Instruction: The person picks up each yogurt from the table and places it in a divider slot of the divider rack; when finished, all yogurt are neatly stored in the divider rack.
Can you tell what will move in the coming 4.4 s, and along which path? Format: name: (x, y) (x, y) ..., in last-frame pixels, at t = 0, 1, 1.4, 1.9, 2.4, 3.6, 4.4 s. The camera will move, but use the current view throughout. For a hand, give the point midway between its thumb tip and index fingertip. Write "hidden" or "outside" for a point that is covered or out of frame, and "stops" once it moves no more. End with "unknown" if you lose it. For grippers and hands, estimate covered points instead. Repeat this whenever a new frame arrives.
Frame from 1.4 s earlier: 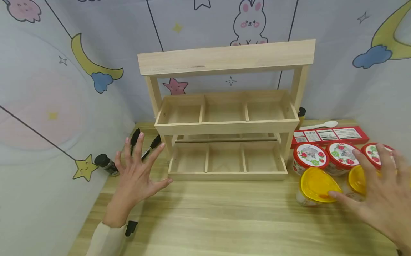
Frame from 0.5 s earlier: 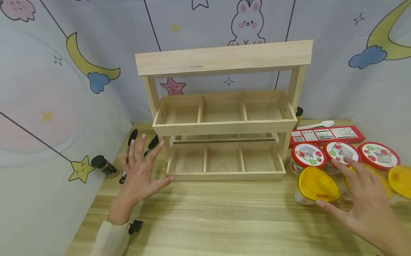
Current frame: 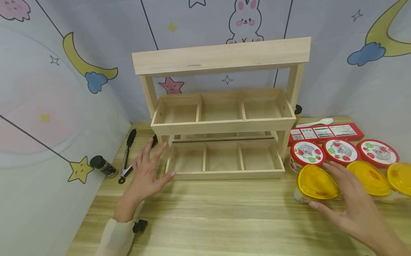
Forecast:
yellow-lidded yogurt cup: (315, 185) (315, 185) (314, 185) (314, 184) (306, 173) (250, 157) (219, 155)
right hand: (309, 183) (304, 185) (306, 187) (307, 186) (296, 177) (246, 158) (217, 157)

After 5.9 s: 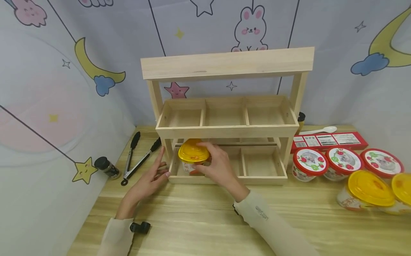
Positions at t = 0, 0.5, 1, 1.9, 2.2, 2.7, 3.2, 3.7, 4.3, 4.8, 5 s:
yellow-lidded yogurt cup: (194, 156) (187, 161) stops
right hand: (192, 156) (186, 162) (192, 162) (245, 160) (266, 159) (305, 165) (346, 176) (367, 188) (361, 189) (362, 190) (362, 187)

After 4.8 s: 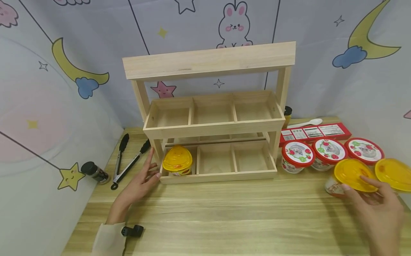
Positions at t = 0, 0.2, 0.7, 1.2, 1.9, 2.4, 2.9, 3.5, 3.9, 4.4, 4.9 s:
yellow-lidded yogurt cup: (352, 178) (353, 174) (330, 160) (317, 157) (279, 151) (260, 151) (244, 153) (234, 152) (225, 152) (219, 155) (217, 158)
right hand: (347, 179) (346, 176) (327, 163) (314, 159) (278, 155) (260, 155) (244, 157) (235, 153) (226, 152) (220, 157) (218, 161)

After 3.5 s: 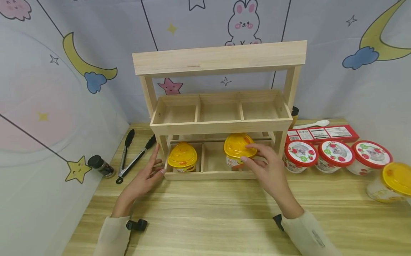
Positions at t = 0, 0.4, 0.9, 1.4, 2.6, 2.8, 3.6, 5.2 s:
yellow-lidded yogurt cup: (240, 151) (231, 150) (224, 153) (222, 156) stops
right hand: (240, 152) (232, 151) (225, 156) (223, 160) (267, 153) (287, 151) (356, 150) (396, 177)

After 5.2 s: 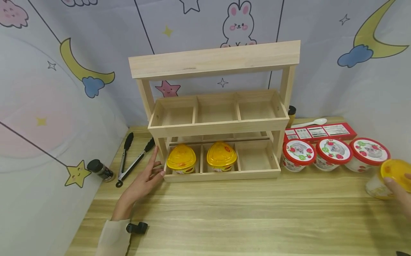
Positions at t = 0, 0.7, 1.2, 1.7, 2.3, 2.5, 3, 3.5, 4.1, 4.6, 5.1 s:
yellow-lidded yogurt cup: (392, 179) hidden hidden hidden (341, 156) (325, 154) (293, 151) (277, 149) (265, 153) (261, 154) (261, 154)

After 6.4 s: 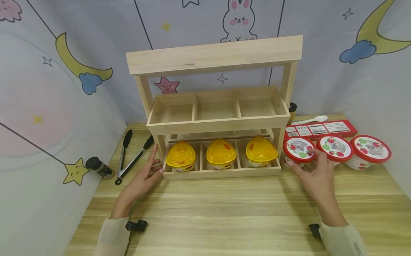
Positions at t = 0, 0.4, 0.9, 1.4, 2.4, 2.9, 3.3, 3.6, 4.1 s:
red-rimmed strawberry yogurt cup: (299, 152) (299, 152) (299, 151) (302, 146) (327, 108) (314, 95) (284, 92) (264, 91) (229, 93)
right hand: (295, 155) (291, 151) (292, 150) (295, 145) (320, 110) (308, 98) (282, 93) (262, 92) (231, 94)

